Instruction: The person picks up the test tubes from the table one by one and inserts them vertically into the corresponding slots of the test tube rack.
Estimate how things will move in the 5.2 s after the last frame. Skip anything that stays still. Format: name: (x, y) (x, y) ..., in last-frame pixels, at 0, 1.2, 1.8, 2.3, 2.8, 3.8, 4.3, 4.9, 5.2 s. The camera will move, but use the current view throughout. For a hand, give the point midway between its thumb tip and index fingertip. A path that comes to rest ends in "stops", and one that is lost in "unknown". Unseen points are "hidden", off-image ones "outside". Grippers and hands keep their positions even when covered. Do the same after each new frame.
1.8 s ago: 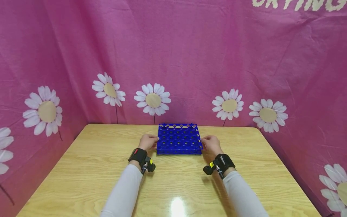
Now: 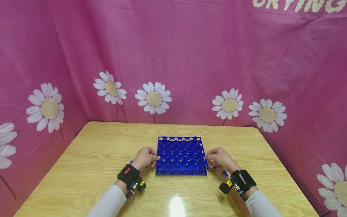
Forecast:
blue test tube rack: (181, 156) (181, 172) stops
clear test tube with blue cap: hidden (123, 177) (123, 177) (121, 181) (120, 181) (125, 153) (139, 145) (153, 151) (156, 153)
left hand: (162, 155) (159, 169) (130, 162) (131, 168) (129, 168) (128, 141) (139, 136) (154, 143) (157, 145)
right hand: (206, 156) (209, 173) stops

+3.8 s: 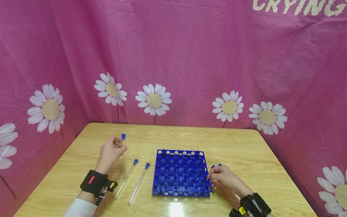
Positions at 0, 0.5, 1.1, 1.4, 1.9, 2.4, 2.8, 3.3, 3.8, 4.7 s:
clear test tube with blue cap: (125, 154) (139, 147) (153, 152) (156, 154) (157, 158) stops
left hand: (128, 143) (139, 137) (154, 144) (157, 147) (159, 151) (160, 151) (160, 152) (160, 152) (152, 151) (133, 161)

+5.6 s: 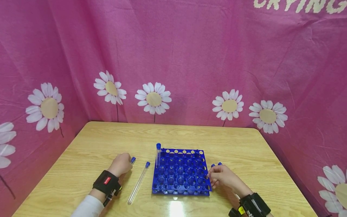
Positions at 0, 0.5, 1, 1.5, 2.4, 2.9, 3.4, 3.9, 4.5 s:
clear test tube with blue cap: (124, 175) (128, 168) (135, 162) (145, 160) (162, 158) (166, 160) stops
left hand: (134, 163) (138, 156) (142, 149) (147, 147) (162, 148) (167, 151) stops

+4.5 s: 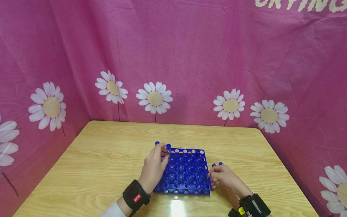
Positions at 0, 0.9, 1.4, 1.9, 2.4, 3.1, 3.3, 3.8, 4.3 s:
clear test tube with blue cap: (140, 181) (140, 181) (140, 181) (140, 181) (141, 180) (140, 180) (140, 180) (142, 173) (144, 164)
left hand: (170, 149) (169, 149) (156, 143) (151, 150) (149, 165) (148, 166) (148, 167) (151, 157) (150, 149)

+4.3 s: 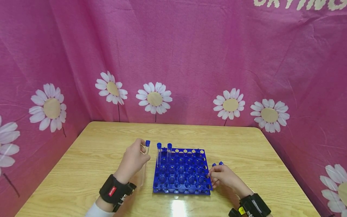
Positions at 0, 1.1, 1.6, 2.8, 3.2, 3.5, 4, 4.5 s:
clear test tube with blue cap: (144, 165) (168, 154) (179, 155) stops
left hand: (150, 149) (171, 144) (180, 146) stops

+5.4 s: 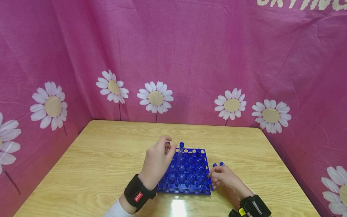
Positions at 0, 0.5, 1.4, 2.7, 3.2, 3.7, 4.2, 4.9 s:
clear test tube with blue cap: (216, 166) (216, 166) (216, 166) (216, 166) (226, 180) (224, 179) (226, 177) (225, 164)
left hand: (176, 141) (155, 131) (161, 150) stops
right hand: (210, 173) (210, 173) (210, 173) (220, 164) (218, 166) (218, 167) (218, 164) (223, 150)

